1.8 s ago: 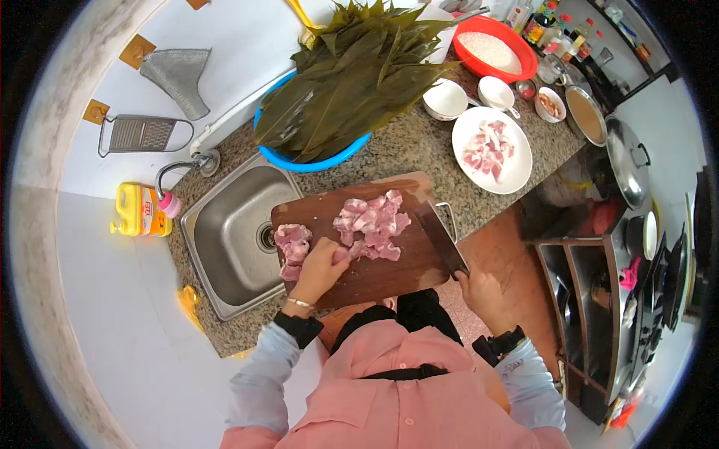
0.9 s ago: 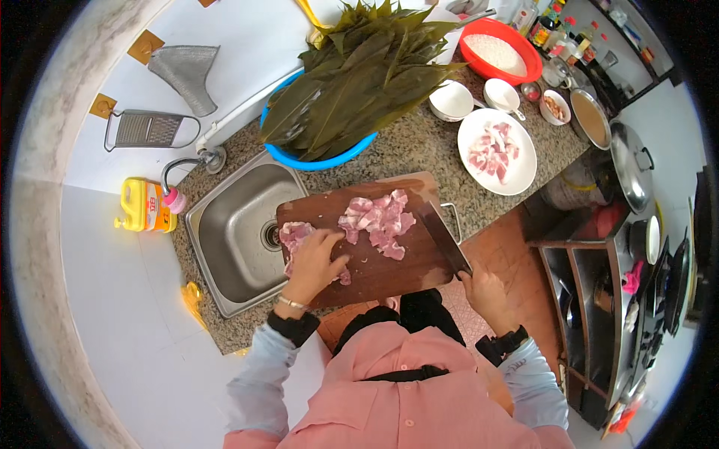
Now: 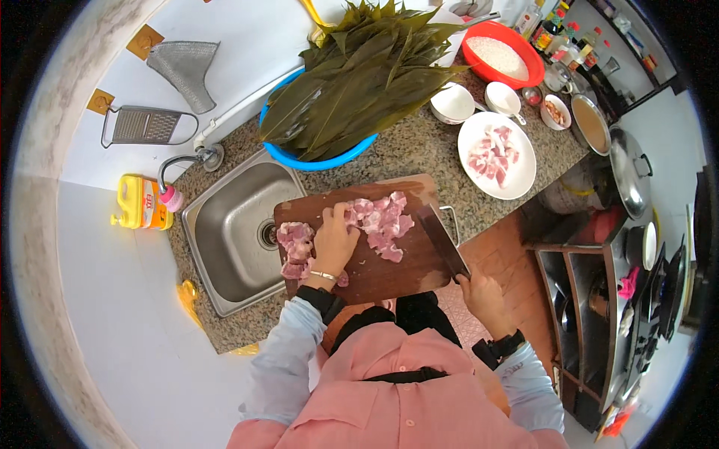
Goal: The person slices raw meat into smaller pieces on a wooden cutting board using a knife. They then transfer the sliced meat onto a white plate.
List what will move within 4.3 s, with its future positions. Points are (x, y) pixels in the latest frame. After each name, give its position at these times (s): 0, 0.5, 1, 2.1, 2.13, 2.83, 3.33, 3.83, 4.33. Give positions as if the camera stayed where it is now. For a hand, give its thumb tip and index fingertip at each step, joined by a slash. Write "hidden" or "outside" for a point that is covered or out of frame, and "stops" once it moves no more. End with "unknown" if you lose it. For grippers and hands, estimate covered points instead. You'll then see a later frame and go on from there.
larger heap of raw meat pieces: (381, 223) (381, 223) (387, 222) (349, 231) (350, 232) (390, 226) (394, 220) stops
left hand: (355, 229)/(346, 208) (340, 237)/(338, 225) (376, 230)/(369, 223) (340, 216)/(354, 216) (343, 216)/(356, 216) (378, 254)/(374, 244) (324, 251)/(329, 234) (385, 252)/(381, 229) (364, 256)/(365, 249)

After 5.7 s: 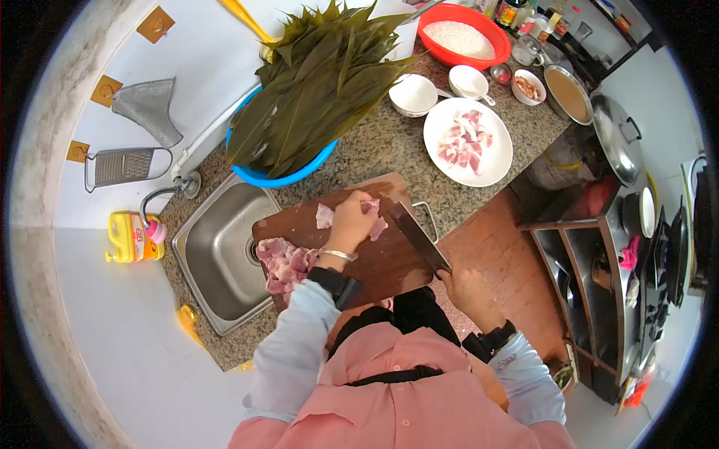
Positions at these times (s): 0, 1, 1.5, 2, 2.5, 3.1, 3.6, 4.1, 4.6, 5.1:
steel cleaver with black handle: (421, 239) (421, 239) (421, 239) (421, 240) (421, 239) (421, 239) (420, 246) (391, 282) (387, 279) (377, 276)
larger heap of raw meat pieces: (370, 213) (335, 224) (342, 240) (335, 235) (325, 236) (360, 250) (352, 265) (356, 267) stops
left hand: (371, 209)/(369, 198) (322, 205)/(332, 191) (334, 242)/(347, 199) (322, 230)/(330, 197) (293, 213)/(332, 206) (361, 254)/(366, 243) (347, 264)/(347, 253) (351, 273)/(349, 261) (356, 275)/(353, 261) (355, 280)/(354, 269)
right hand: (440, 274)/(452, 269) (440, 273)/(450, 270) (441, 273)/(451, 269) (441, 273)/(451, 269) (441, 273)/(451, 267) (441, 272)/(452, 270) (440, 278)/(449, 270) (418, 306)/(429, 304) (415, 304)/(425, 301) (407, 300)/(416, 297)

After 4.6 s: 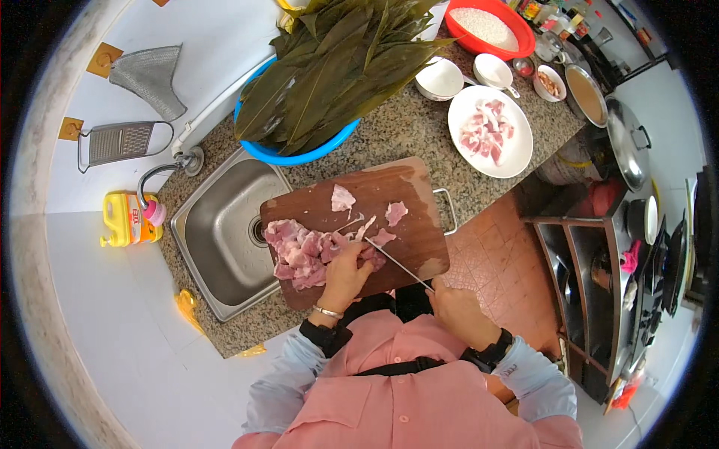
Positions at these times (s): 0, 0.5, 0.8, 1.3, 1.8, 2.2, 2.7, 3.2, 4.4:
steel cleaver with black handle: (402, 267) (391, 264) (379, 259) (412, 247) (406, 254) (407, 245) (433, 246) (435, 237) (422, 241)
larger heap of raw meat pieces: (371, 253) (370, 255) (361, 256) (341, 244) (340, 253) (322, 249) (358, 239) stops
left hand: (370, 262)/(366, 246) (367, 266)/(366, 255) (359, 265)/(363, 257) (335, 258)/(342, 232) (330, 270)/(334, 256) (314, 267)/(311, 237) (330, 265)/(332, 252) (367, 259)/(372, 242) (366, 230)/(364, 209)
right hand: (430, 294)/(439, 291) (422, 290)/(431, 287) (416, 285)/(422, 280) (434, 281)/(440, 273) (432, 288)/(442, 285) (432, 277)/(440, 274) (452, 284)/(459, 282) (454, 272)/(464, 272) (441, 274)/(445, 271)

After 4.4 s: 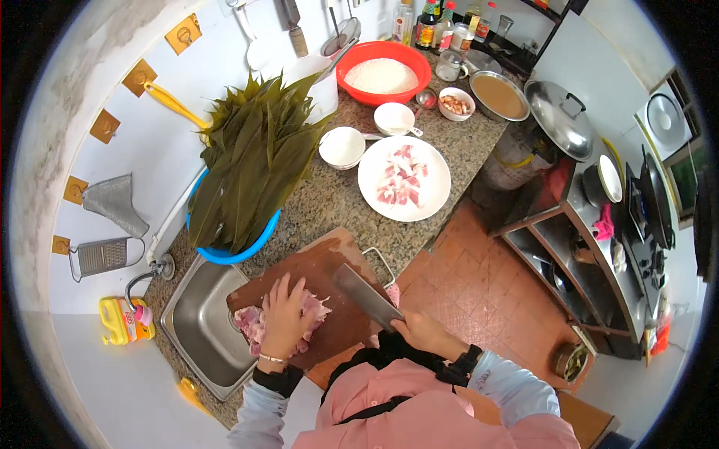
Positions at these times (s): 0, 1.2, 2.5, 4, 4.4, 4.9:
steel cleaver with black handle: (368, 297) (365, 306) (371, 297) (364, 311) (416, 250) (457, 215)
larger heap of raw meat pieces: (308, 311) hidden (305, 308) (319, 294) (387, 210) (409, 183)
left hand: (311, 302)/(304, 285) (385, 182)/(389, 172) (282, 232)/(283, 220) (346, 302)/(328, 290) (407, 230)/(402, 211) (384, 190)/(382, 179)
right hand: (394, 322)/(400, 318) (400, 322)/(400, 309) (402, 317)/(405, 312) (375, 333)/(381, 337) (422, 276)/(423, 284) (464, 245)/(464, 247)

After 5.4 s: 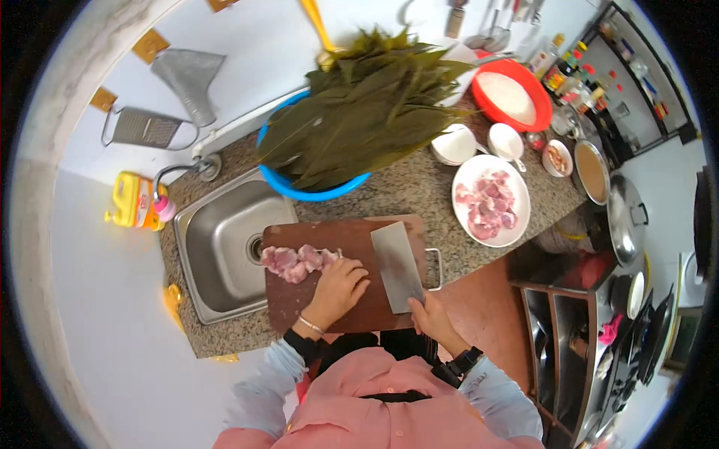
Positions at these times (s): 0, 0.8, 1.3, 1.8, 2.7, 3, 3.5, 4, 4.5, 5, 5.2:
steel cleaver with black handle: (399, 269) (338, 285) (499, 243) (486, 268) (344, 276) stops
smaller heap of raw meat pieces: (295, 263) (318, 263) (489, 199) (488, 192) hidden hidden hidden hidden hidden hidden hidden
left hand: (360, 277)/(360, 272) (332, 267)/(317, 249) (489, 205)/(483, 184) (386, 214)/(389, 207) (329, 330)/(330, 316) (337, 330)/(340, 320) (337, 327)/(338, 318) (370, 302)/(368, 296) (389, 294)/(390, 288) (430, 330)/(432, 325) (435, 343)/(436, 339)
right hand: (411, 300)/(408, 303) (346, 309)/(349, 311) (482, 272)/(484, 271) (476, 309)/(480, 303) (376, 297)/(370, 287) (418, 312)/(422, 300) (430, 337)/(435, 330) (478, 332)/(482, 325) (510, 390)/(513, 388) (537, 422)/(537, 422) (556, 421)/(555, 421)

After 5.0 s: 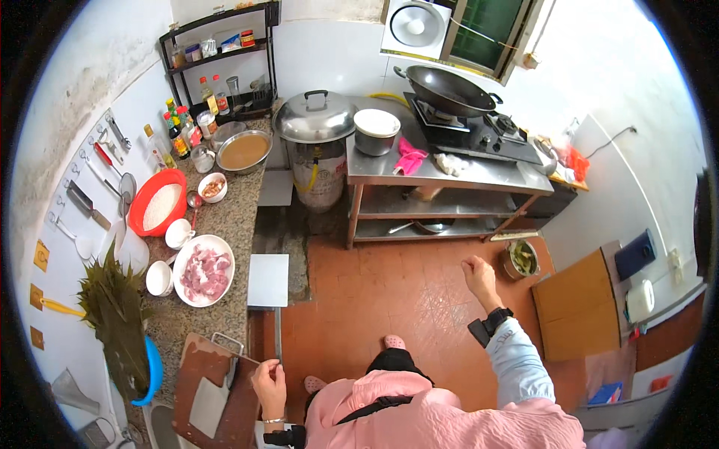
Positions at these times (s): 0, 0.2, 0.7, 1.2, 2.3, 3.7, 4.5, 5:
left hand: (279, 366)/(276, 363) (311, 362)/(307, 360) (368, 414)/(364, 415) (421, 435)/(420, 434) (515, 396)/(515, 395) (502, 376)/(502, 374) (422, 411)/(426, 408) (367, 434)/(367, 431)
right hand: (464, 264)/(467, 263) (481, 235)/(483, 235) (490, 218)/(491, 218) (492, 205)/(493, 205) (500, 148)/(498, 147) (466, 167)/(463, 158) (309, 188)/(304, 184) (209, 184)/(209, 182)

